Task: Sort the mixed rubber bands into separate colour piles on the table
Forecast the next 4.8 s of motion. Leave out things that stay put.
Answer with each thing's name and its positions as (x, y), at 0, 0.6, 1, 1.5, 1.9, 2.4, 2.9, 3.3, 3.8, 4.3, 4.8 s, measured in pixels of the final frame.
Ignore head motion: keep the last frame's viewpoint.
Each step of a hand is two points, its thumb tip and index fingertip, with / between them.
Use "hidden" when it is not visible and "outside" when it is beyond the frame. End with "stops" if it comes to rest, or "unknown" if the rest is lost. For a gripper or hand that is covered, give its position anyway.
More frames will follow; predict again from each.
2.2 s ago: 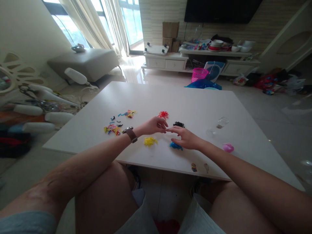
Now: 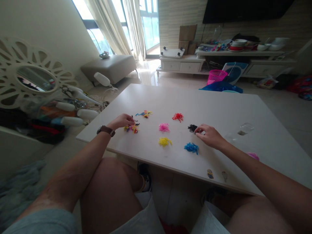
red rubber band: hidden hidden hidden (169, 128) (182, 132) (183, 142) (183, 142) (183, 142) (183, 142) (184, 142) (177, 121)
yellow rubber band: hidden hidden hidden hidden (181, 132) (182, 132) (179, 131) (167, 137) hidden hidden hidden
left hand: (136, 125)/(134, 125) (136, 124)/(136, 123) (145, 124)/(143, 124) (169, 128)/(168, 128) (181, 132)/(181, 133) (182, 132)/(182, 132) (179, 133)/(180, 132) (166, 137)/(167, 138) (167, 137)/(169, 138) (179, 142)/(182, 143) (174, 124)/(175, 124)
right hand: (197, 133)/(195, 134) (197, 134)/(195, 135) (196, 135)/(194, 136) (190, 139)/(185, 135) (188, 141)/(181, 134) (188, 140)/(182, 137) (187, 141)/(182, 138) (187, 142)/(184, 142) (188, 144)/(184, 144) (188, 143)/(184, 142) (190, 141)/(187, 141)

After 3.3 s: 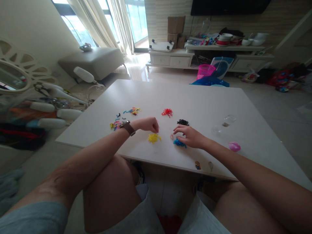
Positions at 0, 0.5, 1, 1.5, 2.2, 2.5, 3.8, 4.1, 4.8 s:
red rubber band: (172, 137) (172, 137) (172, 137) (165, 117) hidden hidden hidden hidden hidden
left hand: (155, 133)/(157, 134) (156, 133)/(159, 134) (169, 138)/(172, 139) (164, 120)/(165, 120) (148, 110)/(149, 108) (137, 112)/(137, 109) (119, 118)/(116, 115) (120, 121)/(118, 118) unknown

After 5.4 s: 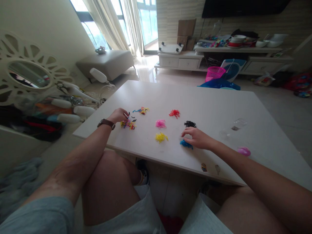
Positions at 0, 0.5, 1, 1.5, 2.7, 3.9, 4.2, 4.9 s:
pink rubber band: (127, 119) (129, 119) (163, 122) hidden hidden hidden hidden hidden
left hand: (129, 122)/(129, 118) (131, 118)/(131, 116) (161, 125)/(162, 121) (180, 136)/(182, 132) (184, 132)/(180, 133) (183, 130)/(181, 132) (183, 131)/(181, 133) (181, 129)/(180, 131)
right hand: (184, 138)/(182, 139) (184, 138)/(182, 139) (183, 135)/(181, 135) (183, 134)/(182, 133) (187, 131)/(185, 132) (186, 130)/(186, 130) stops

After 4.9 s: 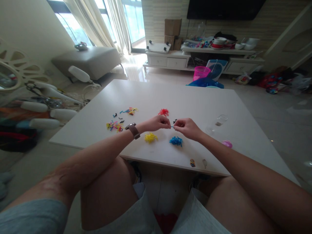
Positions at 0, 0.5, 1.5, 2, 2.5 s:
blue rubber band: (173, 127) (180, 138) hidden hidden hidden
black rubber band: (171, 127) (166, 129) (170, 131) (172, 129) (183, 124)
left hand: (170, 128)/(169, 130) (165, 127)/(168, 127) (169, 132)/(171, 126) (170, 131)/(171, 125) (166, 121)/(163, 120)
right hand: (174, 128)/(174, 130) (182, 138)/(182, 139) (174, 138)/(168, 132) (175, 130)/(170, 129) (184, 127)/(182, 121)

